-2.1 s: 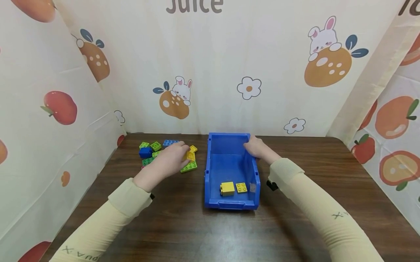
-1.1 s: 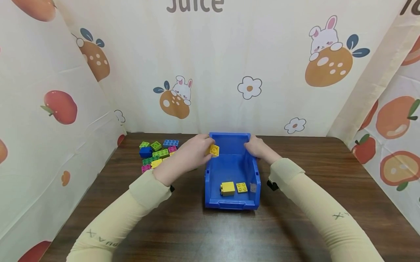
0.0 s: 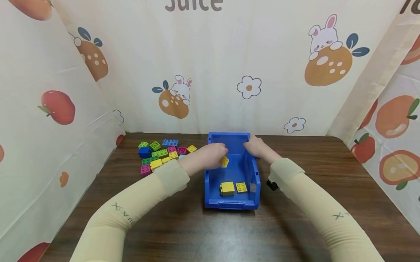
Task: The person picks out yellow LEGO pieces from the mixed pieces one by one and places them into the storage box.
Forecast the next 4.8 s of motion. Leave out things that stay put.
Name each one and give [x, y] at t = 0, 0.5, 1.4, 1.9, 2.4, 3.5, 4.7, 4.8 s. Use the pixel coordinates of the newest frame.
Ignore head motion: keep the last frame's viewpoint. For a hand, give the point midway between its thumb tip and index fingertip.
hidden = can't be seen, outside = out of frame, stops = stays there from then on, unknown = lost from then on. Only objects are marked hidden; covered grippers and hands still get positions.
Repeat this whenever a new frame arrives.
yellow square LEGO brick: [224, 162] [222, 169] [223, 177] stops
left hand: [225, 162] [225, 168] [226, 173] [226, 175] [227, 173] [233, 158] [191, 160] [188, 160]

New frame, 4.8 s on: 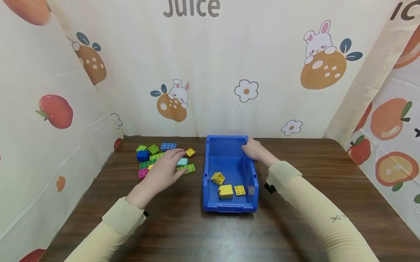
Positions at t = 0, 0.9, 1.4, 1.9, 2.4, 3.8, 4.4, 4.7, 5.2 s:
yellow square LEGO brick: [150, 167] [150, 167] [150, 167] [159, 166] [159, 165] [161, 158] [170, 152] [177, 148] [193, 144]
left hand: [187, 163] [163, 166] [159, 167] [159, 168] [160, 168] [161, 162] [170, 155] [177, 151] [193, 147]

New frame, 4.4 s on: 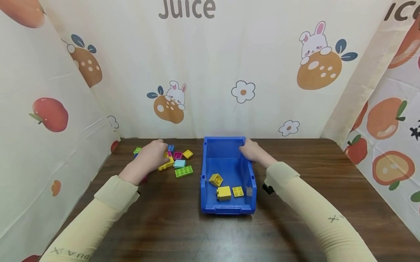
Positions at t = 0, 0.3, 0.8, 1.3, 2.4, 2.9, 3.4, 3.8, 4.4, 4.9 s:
yellow square LEGO brick: [165, 154] [172, 150] [188, 146] [205, 146] [221, 154] [222, 158] [215, 166] [214, 167] [215, 170] [215, 171]
left hand: [167, 157] [174, 153] [190, 148] [207, 148] [225, 157] [225, 161] [223, 164] [222, 166] stops

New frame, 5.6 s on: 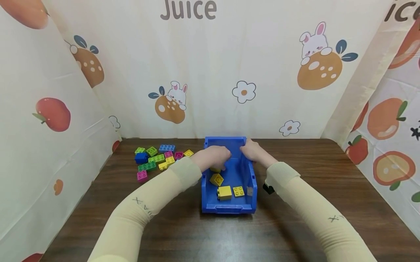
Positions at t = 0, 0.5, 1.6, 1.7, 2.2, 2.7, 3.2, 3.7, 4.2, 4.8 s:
left hand: [228, 166] [232, 165] [211, 150] [207, 150] [188, 155] [176, 160] [166, 165] stops

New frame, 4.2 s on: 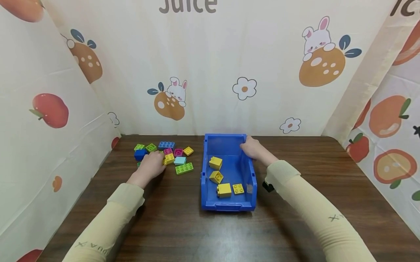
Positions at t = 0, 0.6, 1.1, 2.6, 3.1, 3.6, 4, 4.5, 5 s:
small narrow yellow LEGO brick: [165, 162] [165, 161] [165, 161] [181, 151] [196, 154] [212, 153] [223, 153] [228, 159] [228, 164]
left hand: [163, 163] [163, 164] [163, 164] [181, 152] [197, 155] [214, 156] [225, 157] [229, 161] [230, 166]

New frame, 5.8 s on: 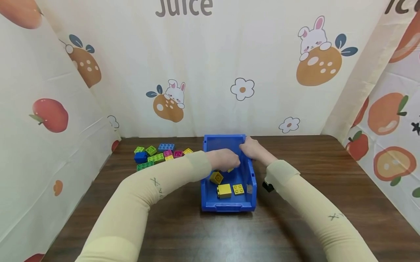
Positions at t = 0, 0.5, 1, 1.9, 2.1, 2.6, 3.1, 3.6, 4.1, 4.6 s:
left hand: [233, 170] [232, 175] [231, 173] [236, 166] [237, 164] [230, 160] [213, 158] [193, 155] [174, 158] [168, 159]

